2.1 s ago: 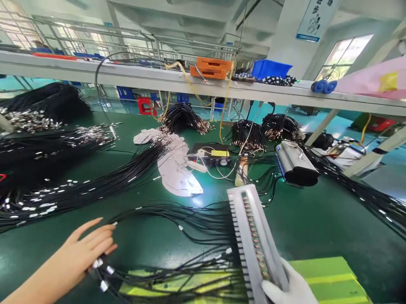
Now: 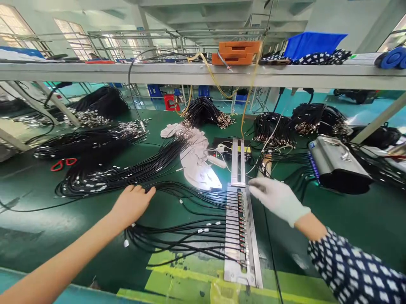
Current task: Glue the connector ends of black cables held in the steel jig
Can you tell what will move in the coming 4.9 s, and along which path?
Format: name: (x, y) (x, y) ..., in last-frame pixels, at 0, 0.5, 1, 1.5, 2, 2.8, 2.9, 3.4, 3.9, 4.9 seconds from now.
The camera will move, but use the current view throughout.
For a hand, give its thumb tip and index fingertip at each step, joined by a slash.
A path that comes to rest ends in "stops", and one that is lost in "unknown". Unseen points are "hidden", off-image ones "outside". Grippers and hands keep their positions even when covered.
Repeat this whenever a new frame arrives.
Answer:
bundle of black cables: (159, 224) (163, 227) (161, 229) (160, 225) (154, 232) (161, 231) (152, 233) (163, 213) (165, 197) (163, 199)
left hand: (140, 198)/(150, 191) (194, 201)/(191, 194) (201, 195)/(202, 188) (214, 190)/(211, 183) (188, 204)/(181, 201) (206, 193)/(194, 196) (202, 194)/(189, 198) (193, 195)/(192, 188) stops
right hand: (250, 187)/(249, 186) (252, 201)/(248, 202) (251, 202)/(248, 203) (251, 202)/(248, 204) (251, 202)/(248, 204) (251, 202)/(248, 204) (251, 202)/(248, 203) (298, 172)/(301, 162) (339, 148)/(341, 147) (344, 150)/(348, 149)

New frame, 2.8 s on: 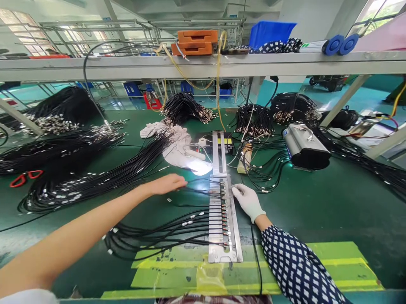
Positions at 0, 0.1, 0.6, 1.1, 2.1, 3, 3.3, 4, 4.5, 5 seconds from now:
bundle of black cables: (143, 228) (134, 232) (147, 212) (148, 196) (146, 198) (143, 201) (139, 221) (126, 221) (127, 232) (127, 230)
left hand: (188, 185)/(177, 191) (184, 188)/(172, 194) (178, 190)/(177, 184) (176, 190)/(177, 184) (178, 190)/(177, 184) (178, 189)/(177, 183) (178, 189)/(179, 183) (188, 197)/(187, 199) (177, 241)/(178, 234) (172, 246)/(178, 236)
right hand: (233, 189)/(231, 191) (233, 188)/(231, 191) (272, 155)/(274, 146) (308, 130)/(310, 130) (312, 132)/(316, 131) (311, 129)/(319, 129) (295, 139)/(301, 131) (236, 197)/(234, 197) stops

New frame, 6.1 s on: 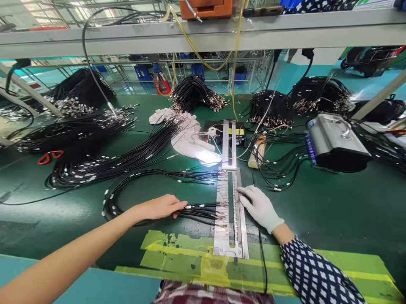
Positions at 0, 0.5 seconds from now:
left hand: (188, 203)/(175, 215) (213, 183)/(213, 185)

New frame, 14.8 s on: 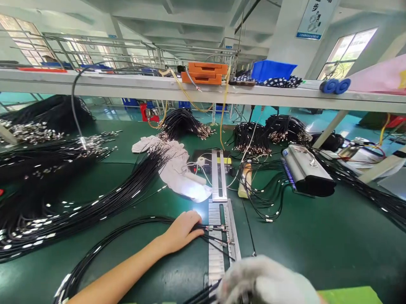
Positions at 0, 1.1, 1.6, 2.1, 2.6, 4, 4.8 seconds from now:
bundle of black cables: (121, 236) (123, 239) (122, 237) (126, 245) (120, 267) stops
single black cable: hidden hidden hidden (133, 203) (136, 209) (149, 205) (147, 208)
left hand: (204, 230)/(200, 226) (191, 225)/(191, 222) (185, 216)/(184, 217) (200, 236)/(196, 236) (186, 212)/(185, 215) (212, 206)/(214, 209) (209, 212)/(214, 210)
right hand: (254, 271)/(227, 276) (229, 238)/(228, 231) (234, 225)/(231, 225) (185, 272)/(183, 262) (238, 228)/(234, 225) (235, 210)/(231, 208) (229, 207)/(224, 198)

